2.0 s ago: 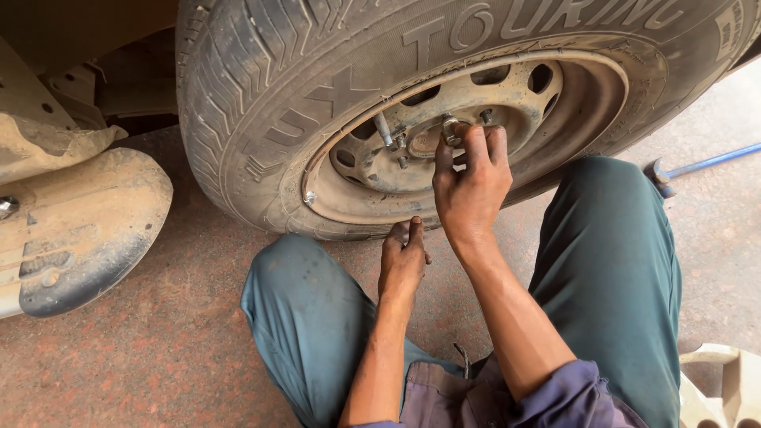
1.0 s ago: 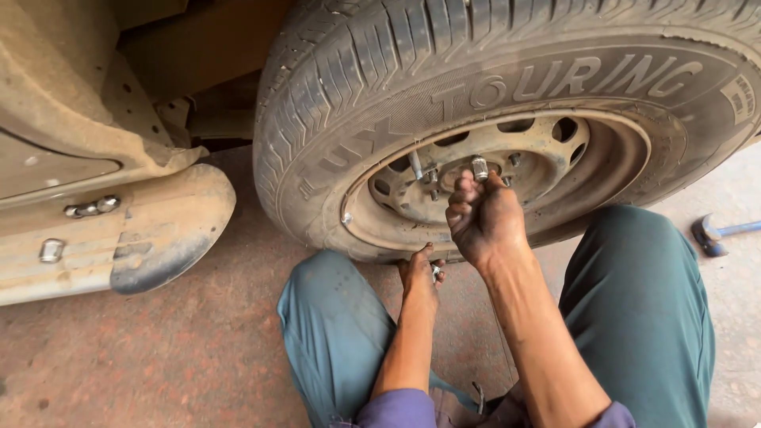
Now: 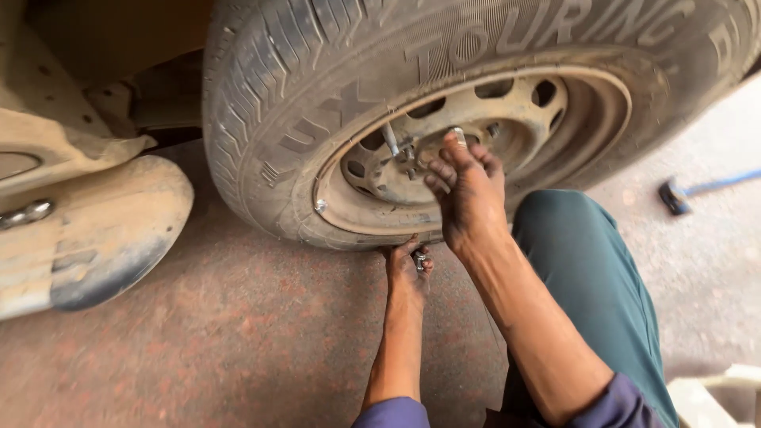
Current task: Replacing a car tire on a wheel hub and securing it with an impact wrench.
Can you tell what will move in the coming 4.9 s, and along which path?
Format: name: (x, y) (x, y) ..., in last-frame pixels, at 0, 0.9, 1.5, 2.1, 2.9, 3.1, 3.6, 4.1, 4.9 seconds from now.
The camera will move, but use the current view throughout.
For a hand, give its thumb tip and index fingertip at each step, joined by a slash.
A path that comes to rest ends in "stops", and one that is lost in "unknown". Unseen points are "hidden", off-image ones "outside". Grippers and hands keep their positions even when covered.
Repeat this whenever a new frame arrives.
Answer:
chrome lug nut: (458, 138) (450, 141) (450, 149) hidden hidden (427, 159) (432, 146) (419, 142) (419, 142)
chrome lug nut: (421, 259) (428, 269) (441, 269) (430, 271) (420, 283) (420, 284) (415, 280) (432, 238) (470, 173)
left hand: (414, 237)/(408, 232) (421, 250)/(387, 245) (429, 248)/(416, 240) (428, 255)/(423, 255) (413, 265)/(372, 262) (412, 265)/(370, 262) (409, 262)/(369, 258) (421, 225)/(420, 198) (394, 244)/(390, 259)
right hand: (477, 139)/(448, 151) (484, 128)/(458, 149) (476, 130)/(454, 161) (461, 146)/(468, 154) (435, 146)/(457, 158) (425, 149)/(451, 157) (462, 133)/(433, 159) (441, 236)/(439, 209) (459, 183)/(476, 166)

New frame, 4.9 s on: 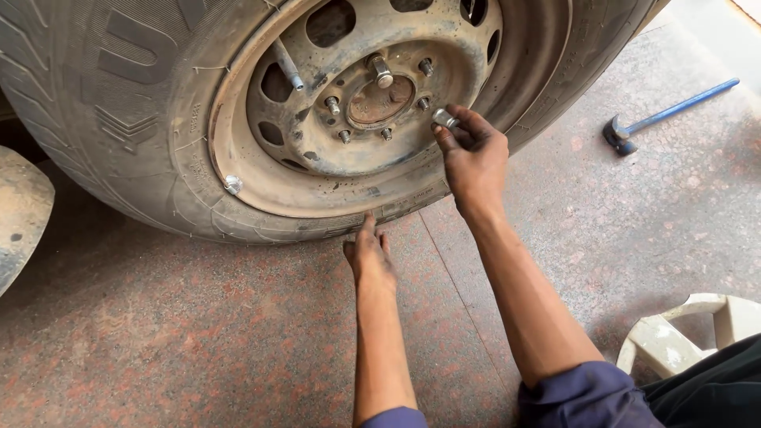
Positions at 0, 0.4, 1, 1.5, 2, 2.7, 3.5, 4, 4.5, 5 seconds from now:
chrome lug nut: (444, 119) (426, 116) (423, 111) (426, 108) (425, 109) (423, 108) (418, 106) (423, 103) (430, 99) (431, 108)
left hand: (369, 217)/(367, 234) (354, 207)/(357, 214) (356, 206)/(361, 216) (356, 205)/(361, 215) (356, 206)/(362, 217) (354, 207)/(359, 216) (349, 209)/(343, 216) (348, 213)/(347, 222) (336, 197)/(307, 222) (333, 197)/(297, 228)
right hand: (433, 132)/(448, 111) (425, 128)/(437, 117) (446, 100)/(423, 129) (442, 106)/(424, 133) (438, 110)/(427, 137) (434, 104)/(431, 136) (422, 109)/(432, 124) (433, 105)/(427, 133) (440, 99)/(431, 128) (453, 106)/(432, 135)

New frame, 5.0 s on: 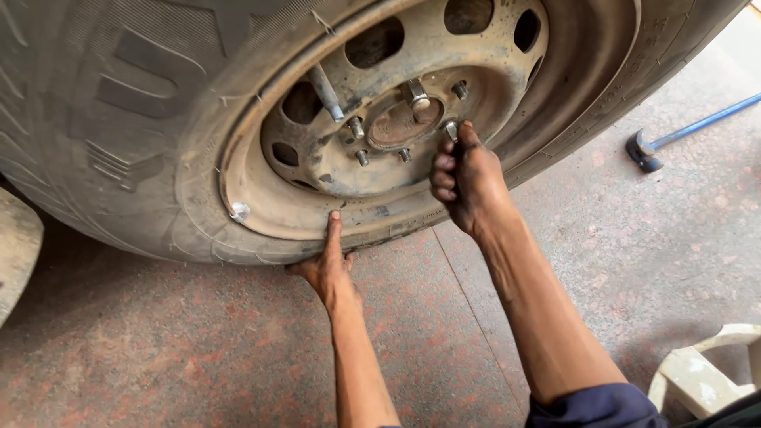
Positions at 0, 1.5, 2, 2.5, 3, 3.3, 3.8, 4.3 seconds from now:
chrome lug nut: (417, 96) (393, 100) (339, 95) stops
chrome lug nut: (452, 131) (394, 135) stops
chrome lug nut: hidden outside outside (97, 253) (333, 206) (348, 168) (351, 165) (352, 160)
left hand: (338, 217)/(298, 247) (307, 263)/(283, 264) outside outside (319, 196)/(325, 205) (327, 183)/(346, 184) (327, 199)/(348, 210) (328, 206)/(345, 220)
right hand: (471, 123)/(447, 154) (410, 109)/(404, 134) (318, 252)/(337, 258) (304, 253)/(323, 264) (320, 227)/(327, 206) (339, 183)/(353, 173) (339, 177)/(354, 171) (339, 170)/(350, 166)

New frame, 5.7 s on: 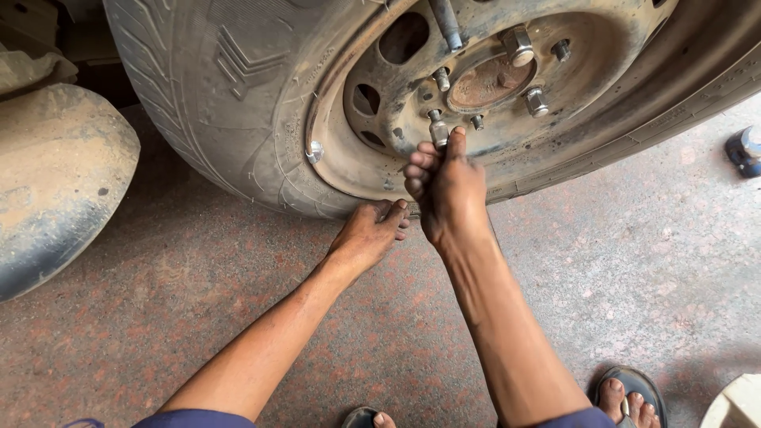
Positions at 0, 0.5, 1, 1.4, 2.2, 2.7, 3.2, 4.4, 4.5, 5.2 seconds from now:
chrome lug nut: (439, 134) (436, 133) (435, 123) (436, 122) (439, 126) (444, 129) (442, 128) (447, 162) (442, 175) (365, 212)
left hand: (405, 202)/(407, 219) (405, 215)/(400, 232) (403, 216)/(398, 227) (407, 229)/(400, 236) (400, 238)/(389, 258) (396, 234)/(387, 239) (401, 232)/(393, 244) (425, 192)/(409, 148) (436, 196)/(422, 143) (379, 234)/(360, 202)
right hand: (455, 133)/(430, 148) (456, 124)/(423, 146) (439, 119)/(435, 138) (444, 115)/(430, 151) (435, 122)/(438, 125) (426, 137)/(460, 117) (429, 136)/(447, 122) (447, 177)/(462, 155) (445, 190)/(455, 164) (399, 235)/(404, 194)

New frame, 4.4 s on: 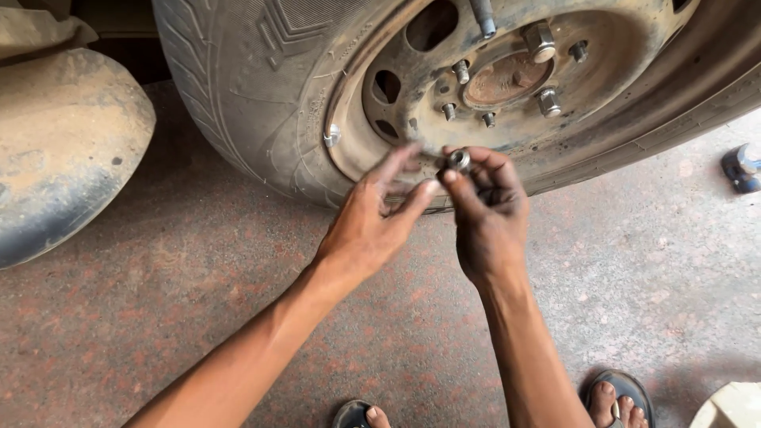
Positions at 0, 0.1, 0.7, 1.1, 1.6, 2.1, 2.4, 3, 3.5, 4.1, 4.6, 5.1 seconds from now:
chrome lug nut: (458, 160) (453, 173) (381, 202) outside outside hidden hidden hidden hidden hidden hidden hidden
chrome lug nut: hidden hidden hidden outside (120, 177) (299, 193) (395, 201) (450, 117) (441, 118) (442, 118) (443, 115) (445, 108)
left hand: (435, 188)/(420, 145) (448, 192)/(435, 141) (396, 224)/(378, 191) outside outside unknown
right hand: (456, 176)/(472, 155) (454, 188)/(465, 163) (410, 229)/(417, 188) (410, 239)/(408, 227) (390, 261)/(391, 251) (366, 254)/(362, 249) (377, 227)/(390, 179) (438, 122)/(457, 119) (431, 122)/(446, 119) (462, 113)/(425, 128) (464, 109)/(431, 125) (460, 103)/(437, 120)

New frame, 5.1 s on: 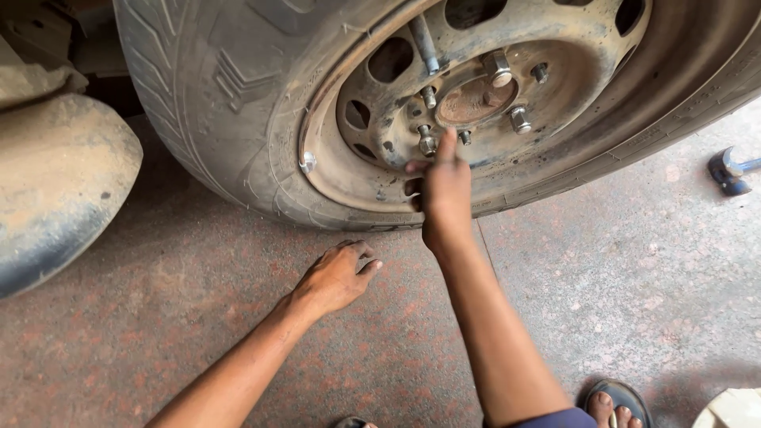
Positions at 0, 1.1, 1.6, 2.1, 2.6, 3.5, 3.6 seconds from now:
left hand: (377, 264)/(369, 259) (365, 293)/(352, 273) outside/(275, 422) outside outside outside outside
right hand: (444, 137)/(421, 155) (451, 130)/(424, 164) (430, 230)/(409, 254) (323, 334)/(334, 343) (311, 395)/(324, 373) outside outside

